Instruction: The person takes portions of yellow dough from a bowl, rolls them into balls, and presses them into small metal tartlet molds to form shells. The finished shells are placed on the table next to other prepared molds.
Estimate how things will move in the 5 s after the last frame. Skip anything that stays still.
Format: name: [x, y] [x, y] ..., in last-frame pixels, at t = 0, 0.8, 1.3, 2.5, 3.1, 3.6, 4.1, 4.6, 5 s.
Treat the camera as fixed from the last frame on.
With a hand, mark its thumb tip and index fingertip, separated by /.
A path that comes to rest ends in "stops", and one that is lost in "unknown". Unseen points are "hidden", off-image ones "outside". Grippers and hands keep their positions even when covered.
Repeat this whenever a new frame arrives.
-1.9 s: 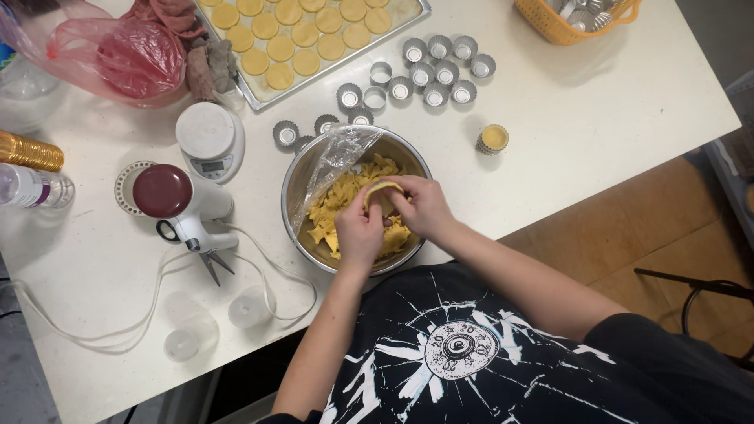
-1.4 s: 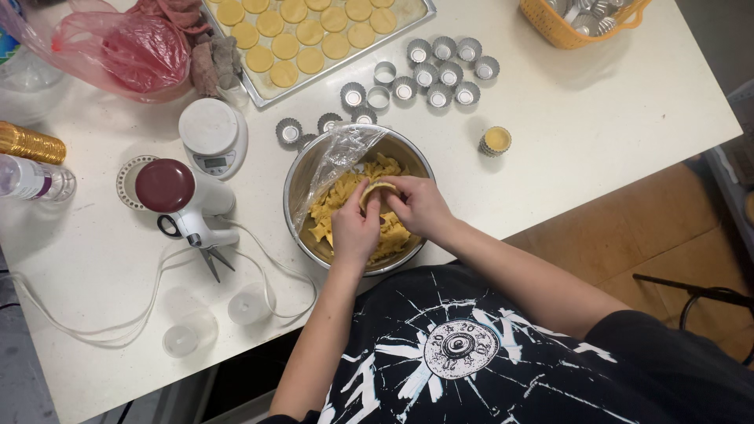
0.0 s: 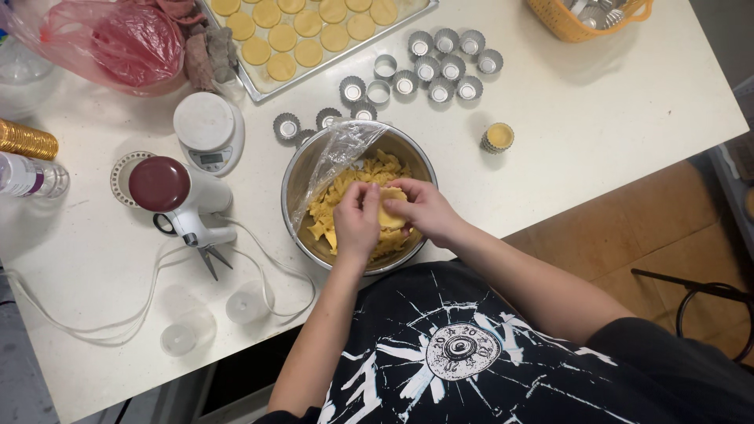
dough-lined tartlet mold: [391, 207] [393, 206] [399, 190] [397, 203] [399, 201] [394, 208] [390, 204] [402, 205] [404, 199]
left hand: [376, 186]/[377, 194] [374, 184]/[383, 202] [386, 200]/[377, 206] [367, 188]/[371, 189] [376, 192]/[378, 190] [376, 187]/[389, 176] [376, 185]/[381, 164] [387, 178]/[384, 156] [386, 174]/[381, 149]
right hand: [385, 202]/[379, 191] [388, 201]/[380, 202] [401, 194]/[401, 178] [397, 203]/[396, 190] [399, 196]/[390, 189] [393, 197]/[389, 189] [395, 193]/[386, 187] [397, 193]/[387, 189] [405, 183]/[399, 179]

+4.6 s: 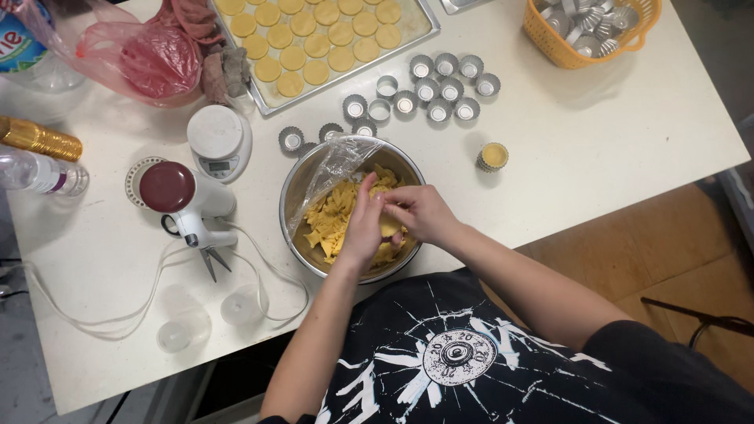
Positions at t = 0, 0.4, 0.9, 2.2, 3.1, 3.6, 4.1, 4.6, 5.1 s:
dough-lined tartlet mold: [390, 220] [393, 215] [398, 205] [405, 212] [409, 211] [408, 204] [421, 205] [428, 209] [439, 208]
left hand: [376, 194]/[375, 173] [375, 190]/[373, 167] [379, 179]/[363, 156] [391, 186]/[383, 169] [391, 182]/[392, 166] [393, 184]/[390, 169] [403, 184]/[402, 164] [415, 183]/[414, 160] [417, 178]/[439, 174]
right hand: [385, 209]/[376, 205] [394, 200]/[389, 196] [395, 191]/[391, 185] [397, 203]/[392, 202] [400, 195]/[394, 190] [403, 191]/[400, 196] [419, 193]/[413, 191] [428, 194]/[414, 192] [452, 203]/[435, 192]

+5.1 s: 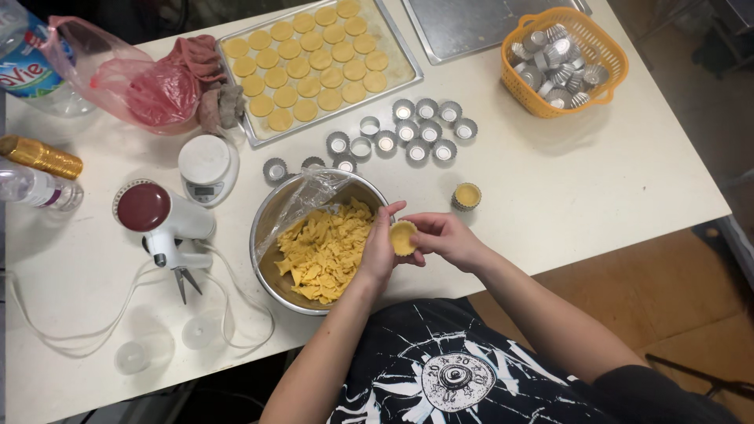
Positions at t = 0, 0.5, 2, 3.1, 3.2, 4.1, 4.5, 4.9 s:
dough-lined tartlet mold: [403, 238] [412, 241] [461, 191] stops
left hand: [380, 208]/[405, 206] [394, 210]/[414, 207] [510, 323]/[559, 313] outside outside [349, 251]/[331, 205] [359, 219]/[344, 211] [355, 226]/[348, 235]
right hand: [415, 234]/[401, 222] [409, 237]/[402, 221] [476, 172]/[488, 124] [421, 233]/[415, 218] [418, 226]/[411, 211] [344, 196]/[342, 191] [384, 230]/[383, 226] [374, 236]/[371, 234]

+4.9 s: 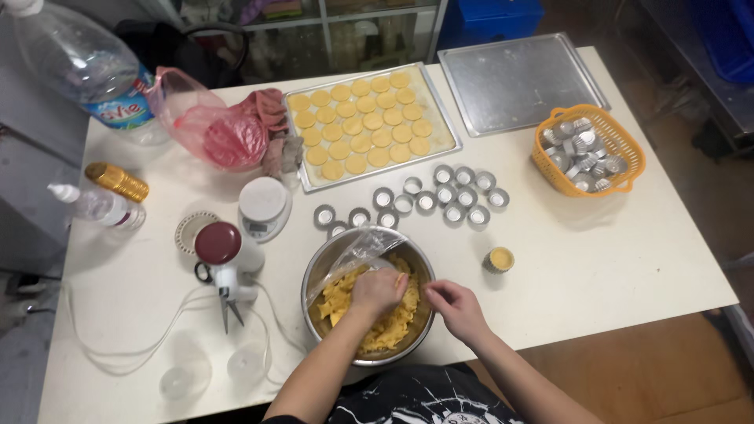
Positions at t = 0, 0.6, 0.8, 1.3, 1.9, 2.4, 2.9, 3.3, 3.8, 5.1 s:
fluted metal tartlet mold: [383, 198] [383, 198] [383, 198] [383, 198] [383, 198] [383, 198] [383, 198] [383, 198] [383, 198] [368, 192]
portion of yellow dough: [398, 281] [377, 280] [388, 287] [387, 281] [403, 275] [380, 276] [384, 298] [383, 288] [384, 297] [436, 289]
left hand: [405, 277]/[395, 284] [388, 296]/[379, 267] [389, 294]/[383, 269] [374, 265]/[374, 253] [348, 266]/[388, 253] [364, 248]/[376, 230] [349, 256]/[366, 226] [348, 255]/[361, 221] [341, 243]/[383, 222] [363, 183]/[361, 179]
right hand: [428, 291]/[423, 287] [391, 271]/[376, 288] [389, 268]/[382, 280] [414, 264]/[400, 254] [380, 271]/[379, 278] [405, 260]/[372, 233] [389, 278]/[370, 231] [389, 291]/[366, 223] [416, 261]/[380, 229] [441, 287]/[435, 284]

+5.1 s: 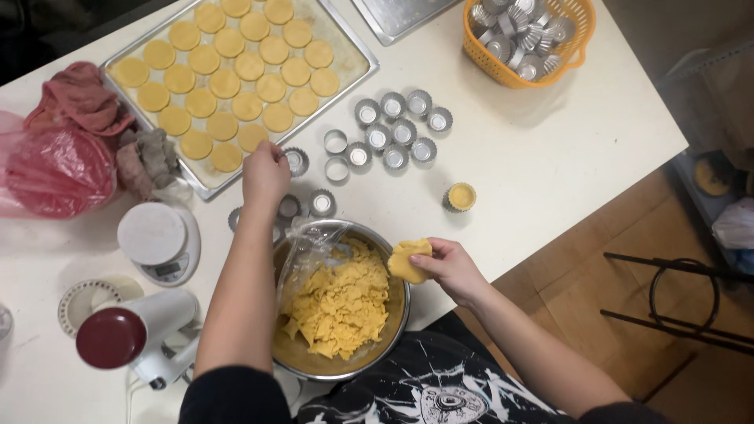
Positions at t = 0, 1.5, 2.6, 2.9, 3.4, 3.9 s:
portion of yellow dough: [409, 260] [354, 291] stops
left hand: [282, 156]/[278, 151] [345, 289]/[345, 289] [345, 298]/[343, 283] [344, 297]/[342, 286] [340, 296]/[335, 282] [348, 298]/[340, 283]
right hand: [413, 259]/[406, 253] [356, 288]/[351, 288] [353, 289]/[344, 279] stops

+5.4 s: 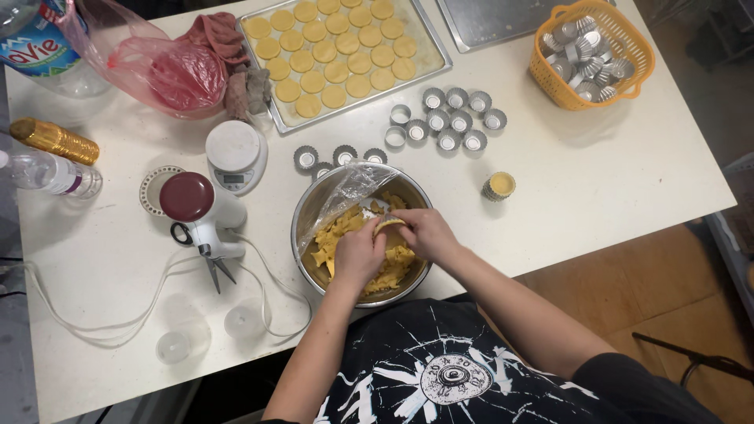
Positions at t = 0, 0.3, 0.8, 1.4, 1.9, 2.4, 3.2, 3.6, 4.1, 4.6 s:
left hand: [384, 230]/[381, 219] [383, 231]/[381, 219] [376, 230]/[377, 215] [380, 227]/[379, 215] [380, 224]/[380, 215] [380, 227]/[381, 220] [382, 227]/[379, 218] [380, 228]/[381, 218] [369, 223]/[372, 226] [375, 221]/[387, 228]
right hand: [395, 226]/[386, 213] [393, 230]/[384, 220] [393, 223]/[385, 219] [389, 222]/[385, 216] [388, 227]/[383, 222] [389, 226]/[383, 218] [392, 229]/[383, 219] [391, 229]/[385, 216] [396, 226]/[388, 230] [389, 234]/[379, 242]

